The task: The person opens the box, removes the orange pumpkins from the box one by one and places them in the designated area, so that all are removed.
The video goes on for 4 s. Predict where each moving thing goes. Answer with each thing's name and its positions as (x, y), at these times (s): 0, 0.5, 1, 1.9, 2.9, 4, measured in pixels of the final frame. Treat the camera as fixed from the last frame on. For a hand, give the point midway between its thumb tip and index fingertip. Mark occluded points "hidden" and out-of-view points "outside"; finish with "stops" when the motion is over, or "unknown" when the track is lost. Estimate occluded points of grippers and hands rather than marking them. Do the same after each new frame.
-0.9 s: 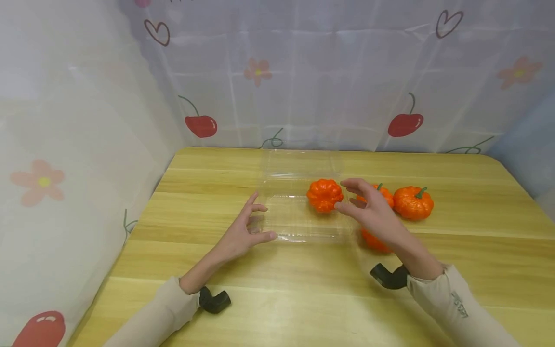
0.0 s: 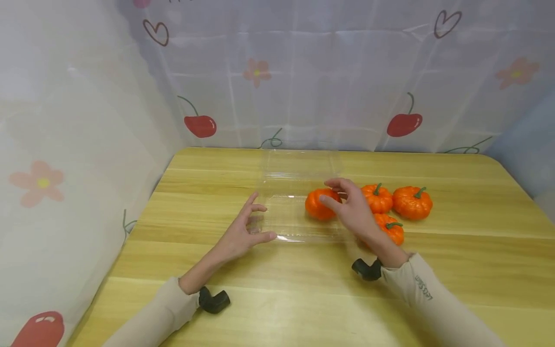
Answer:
small orange pumpkin with green stem: (323, 204) (322, 207) (319, 209) (318, 210) (314, 214) (330, 219)
right hand: (324, 190) (322, 198) (318, 201) (321, 201) (317, 211) (330, 216)

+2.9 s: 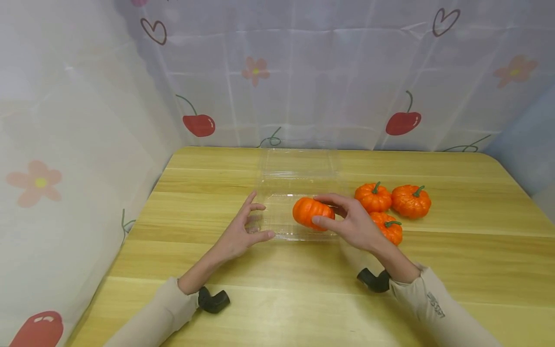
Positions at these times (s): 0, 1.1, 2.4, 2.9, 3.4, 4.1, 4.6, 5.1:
small orange pumpkin with green stem: (313, 213) (329, 218) (370, 227) (398, 229) (427, 227) (429, 231) (423, 232) (422, 233)
right hand: (316, 210) (328, 215) (366, 225) (396, 227) (429, 221) (431, 225) (425, 228) (425, 227)

